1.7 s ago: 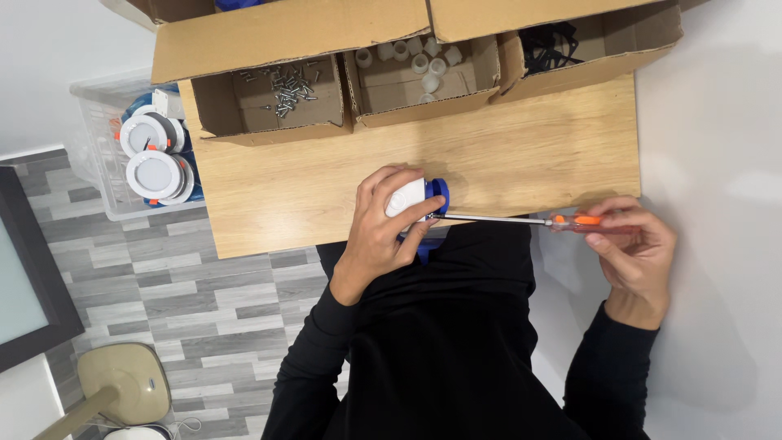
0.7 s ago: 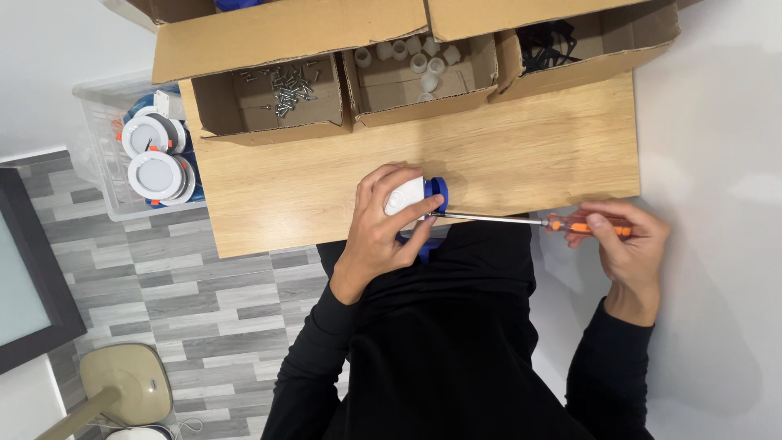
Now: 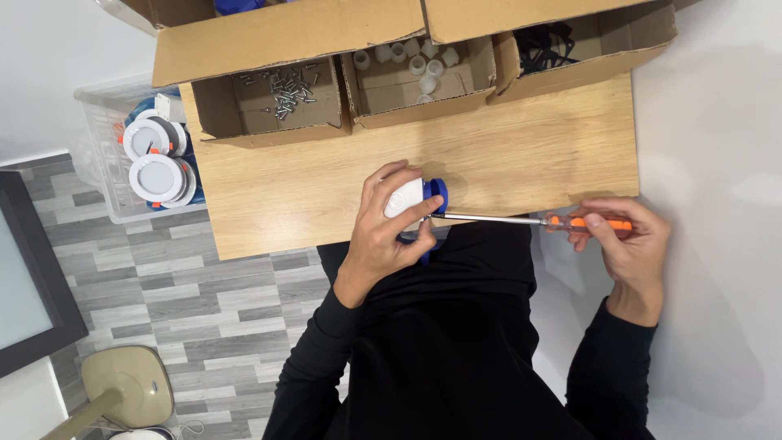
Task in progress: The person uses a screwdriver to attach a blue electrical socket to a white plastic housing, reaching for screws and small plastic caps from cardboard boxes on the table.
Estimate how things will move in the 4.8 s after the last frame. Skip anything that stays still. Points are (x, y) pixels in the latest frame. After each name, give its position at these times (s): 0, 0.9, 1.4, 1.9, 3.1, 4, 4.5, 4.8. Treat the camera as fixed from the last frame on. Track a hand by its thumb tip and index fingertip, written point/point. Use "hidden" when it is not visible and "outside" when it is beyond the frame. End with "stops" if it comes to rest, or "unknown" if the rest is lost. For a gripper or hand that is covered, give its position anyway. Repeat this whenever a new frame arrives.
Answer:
orange-handled screwdriver: (541, 221) (544, 222) (556, 230) (563, 227) (568, 216) (547, 218) (540, 221) (540, 219)
small metal screw: (429, 216) (428, 216) (436, 215) (356, 159) hidden hidden hidden hidden
left hand: (425, 214)/(441, 200) (427, 213)/(440, 201) (438, 214)/(436, 203) (362, 162)/(342, 161) (437, 216)/(418, 181) (428, 216)/(429, 206) stops
right hand: (588, 215)/(585, 207) (594, 225)/(590, 217) (610, 238)/(608, 231) (620, 238)/(618, 229) (644, 219)/(641, 212) (622, 218)/(617, 210) (600, 218)/(597, 212) (596, 228)/(604, 215)

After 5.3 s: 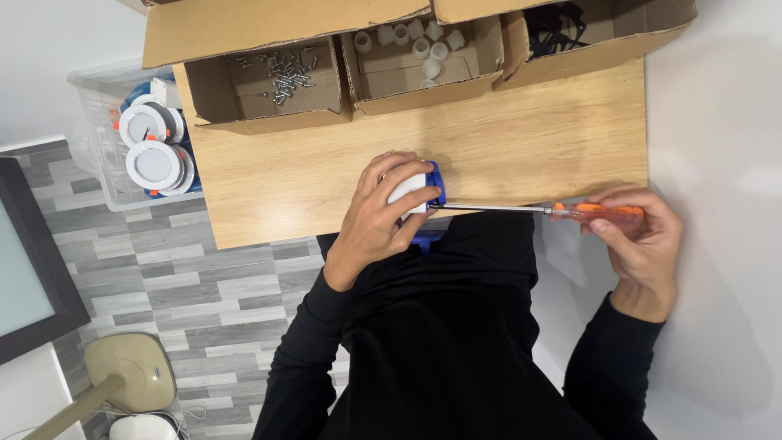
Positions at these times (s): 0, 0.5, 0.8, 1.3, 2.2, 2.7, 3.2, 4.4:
right hand: (593, 223)/(605, 207) (590, 207)/(591, 199) (585, 226)/(604, 211) (586, 221)/(592, 209) (590, 226)/(592, 208) (586, 224)/(605, 207) (587, 214)/(596, 198) (592, 209)/(592, 207)

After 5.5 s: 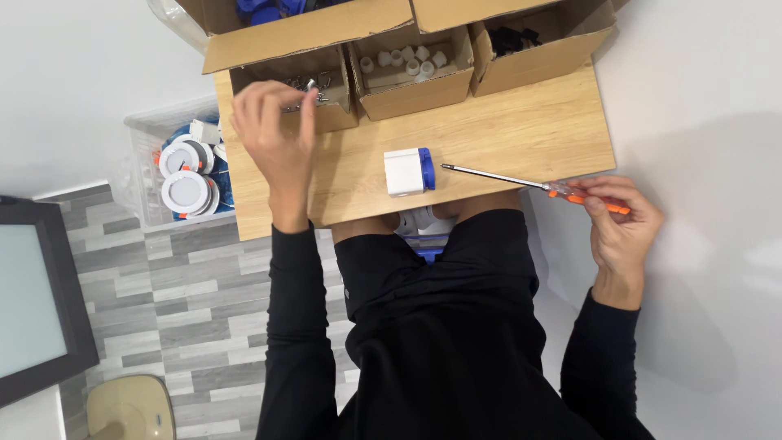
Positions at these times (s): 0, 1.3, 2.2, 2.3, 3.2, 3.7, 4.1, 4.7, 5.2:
orange-handled screwdriver: (544, 186) (499, 148) (485, 142) (485, 140) (483, 137) (483, 137) (483, 137) (459, 123) (461, 98)
white plastic housing: (403, 171) (409, 177) (426, 182) (426, 181) (422, 162) stops
blue electrical socket: (426, 169) (425, 177) (426, 168) (426, 167) (441, 196) (440, 184) (337, 117) (185, 217) outside
black rubber gasket: hidden hidden hidden hidden (449, 188) (455, 171) (555, 54) hidden hidden
left hand: (313, 88)/(300, 98) (450, 206)/(431, 148) (451, 196)/(443, 138) (451, 194)/(443, 140) (456, 230)/(442, 181) (454, 217)/(438, 166) (357, 168)/(301, 98) (182, 114)/outside outside
right hand: (587, 195)/(592, 194) (509, 151)/(520, 143) (502, 151)/(510, 147) (502, 150)/(511, 146) (456, 175)/(451, 171) (468, 162)/(465, 168) (612, 43)/(599, 47) (459, 138)/(459, 119) (487, 99)/(468, 99)

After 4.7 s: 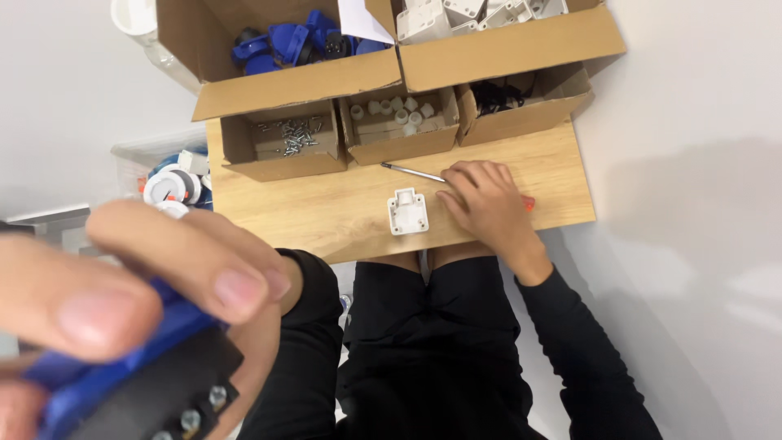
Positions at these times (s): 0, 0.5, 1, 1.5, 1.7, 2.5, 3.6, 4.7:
orange-handled screwdriver: (442, 180) (443, 161) (398, 39) (400, 6) outside (365, 31) (428, 25) (441, 41)
blue electrical socket: (134, 373) (79, 38) outside outside outside outside (242, 1) (236, 24)
left hand: (144, 252)/(110, 137) outside outside outside outside outside outside outside
right hand: (443, 193)/(443, 175) (468, 162)/(450, 162) (441, 14)/(425, 47) outside/(383, 5) outside (404, 24)/(373, 26) (427, 17)/(395, 37) (447, 6)/(392, 58)

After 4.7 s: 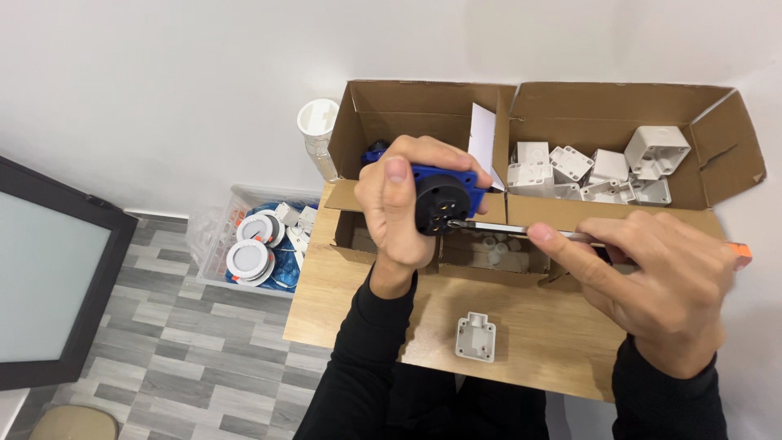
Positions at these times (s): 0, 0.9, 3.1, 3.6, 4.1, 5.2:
orange-handled screwdriver: (586, 238) (599, 215) outside (773, 334) (647, 260) (726, 242)
blue electrical socket: (445, 199) (378, 181) (421, 167) (466, 179) (540, 196) (546, 212)
left hand: (399, 160)/(463, 169) (318, 154)/(386, 150) (396, 203)/(404, 129) (519, 227)/(461, 119) (541, 238)/(575, 152) (539, 176)/(551, 200)
right hand: (589, 205)/(534, 230) (568, 208)/(575, 194) outside (698, 355)/(651, 347) (532, 246)/(596, 179) (660, 228)/(612, 190)

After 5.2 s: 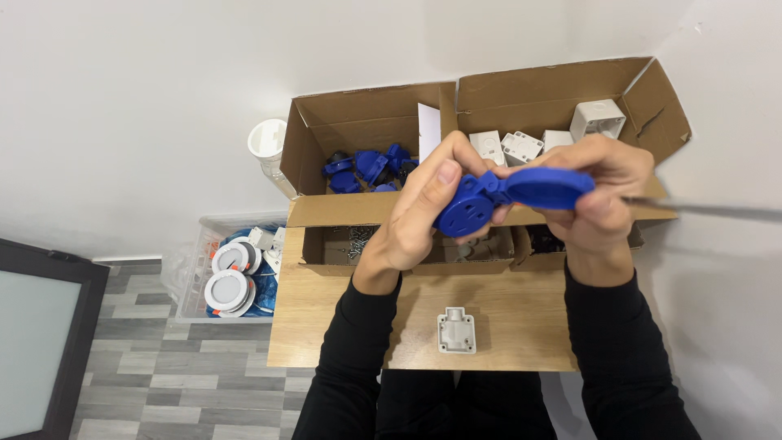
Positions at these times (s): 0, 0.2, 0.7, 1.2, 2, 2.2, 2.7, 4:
orange-handled screwdriver: (641, 202) (637, 167) (577, 218) (557, 244) (576, 243) (571, 248) (584, 258) (589, 249)
left hand: (456, 167)/(480, 188) (452, 160)/(473, 184) (442, 165)/(462, 174) (448, 193)/(473, 162) (491, 223)/(475, 169) (485, 208)/(479, 170) (492, 235)/(476, 160) (470, 208)/(478, 180)
right hand: (583, 198)/(540, 169) (581, 159)/(548, 167) (498, 250)/(516, 172) (468, 227)/(505, 176) (518, 221)/(516, 149) (503, 203)/(508, 160) (516, 204)/(518, 179) (517, 199)/(525, 158)

